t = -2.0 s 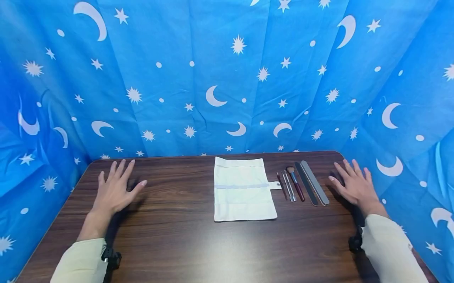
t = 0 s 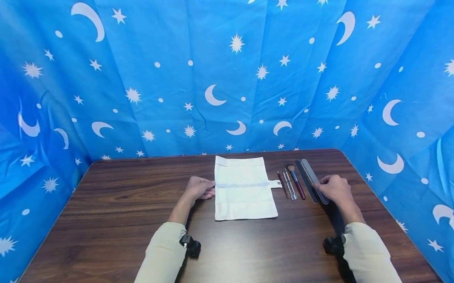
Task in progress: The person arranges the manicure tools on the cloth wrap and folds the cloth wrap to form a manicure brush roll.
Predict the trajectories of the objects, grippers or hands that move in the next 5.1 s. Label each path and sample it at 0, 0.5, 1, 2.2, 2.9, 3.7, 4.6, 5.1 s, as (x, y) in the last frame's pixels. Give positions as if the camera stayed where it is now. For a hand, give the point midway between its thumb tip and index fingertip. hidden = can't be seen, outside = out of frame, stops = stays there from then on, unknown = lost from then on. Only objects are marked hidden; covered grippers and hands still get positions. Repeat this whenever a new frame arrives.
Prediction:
light gray nail file: (314, 181) (315, 181) (315, 181) (312, 173) (294, 164) (270, 161) (250, 153) (241, 155)
right hand: (322, 185) (321, 186) (321, 187) (318, 178) (300, 169) (273, 162) (253, 154) (245, 155)

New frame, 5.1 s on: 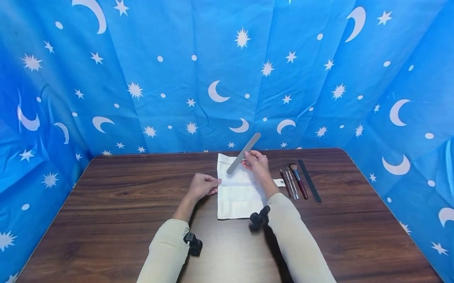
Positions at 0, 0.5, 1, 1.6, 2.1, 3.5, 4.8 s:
light gray nail file: (243, 153) (238, 158) (235, 161) (230, 165) (229, 168) (227, 172) (225, 184)
right hand: (248, 153) (244, 156) (240, 160) (235, 164) (234, 164) (233, 159) (229, 175)

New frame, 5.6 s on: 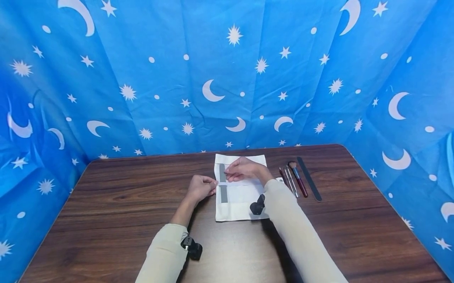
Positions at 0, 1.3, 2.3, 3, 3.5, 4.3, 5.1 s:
black nail file: (309, 178) (309, 178) (309, 179) (308, 178) (310, 177) (303, 163) (257, 159)
left hand: (220, 184) (233, 184) stops
right hand: (229, 173) (313, 160) (310, 175) (310, 174) (311, 170) (306, 154) (261, 150)

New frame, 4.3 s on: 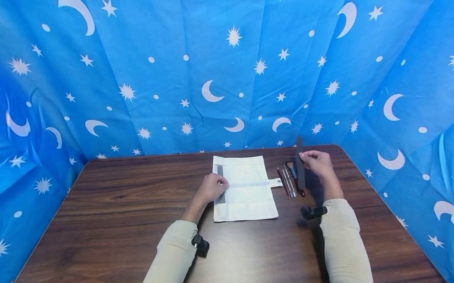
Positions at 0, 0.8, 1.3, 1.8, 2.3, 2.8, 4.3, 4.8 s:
black nail file: (301, 163) (255, 159) (246, 162) (243, 163) (237, 169) (234, 178) (234, 184) (234, 185)
right hand: (303, 154) (259, 150) (253, 156) (249, 157) (242, 162) (239, 171) (238, 177) (239, 176)

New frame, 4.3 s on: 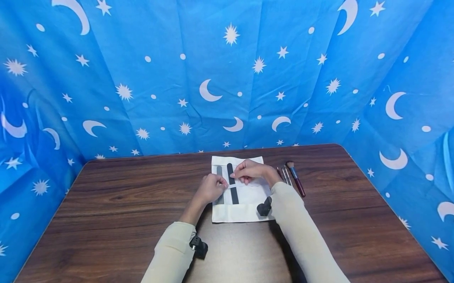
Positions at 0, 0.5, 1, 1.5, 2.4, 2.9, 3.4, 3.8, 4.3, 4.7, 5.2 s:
red-handled brush: (297, 178) (297, 178) (297, 178) (296, 179) (296, 179) (296, 179) (297, 177) (297, 169) (278, 160) (259, 164) (252, 167)
left hand: (230, 186) (230, 186) (230, 186) (243, 183) (242, 186) stops
right hand: (237, 178) (238, 177) (242, 168) (275, 159) (297, 169) (296, 170) (298, 168) (297, 155) (281, 147) (263, 151) (258, 155)

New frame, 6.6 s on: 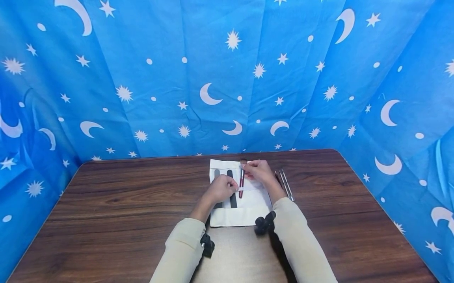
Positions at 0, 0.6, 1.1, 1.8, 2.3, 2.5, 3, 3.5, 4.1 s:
red-handled brush: (242, 178) (241, 188) stops
left hand: (240, 189) (240, 189) (240, 188) (240, 189) (240, 188) (241, 188) (250, 188) stops
right hand: (246, 166) (244, 178) (244, 180) (270, 167) (290, 174) (289, 175) (289, 177) (289, 177) (290, 173)

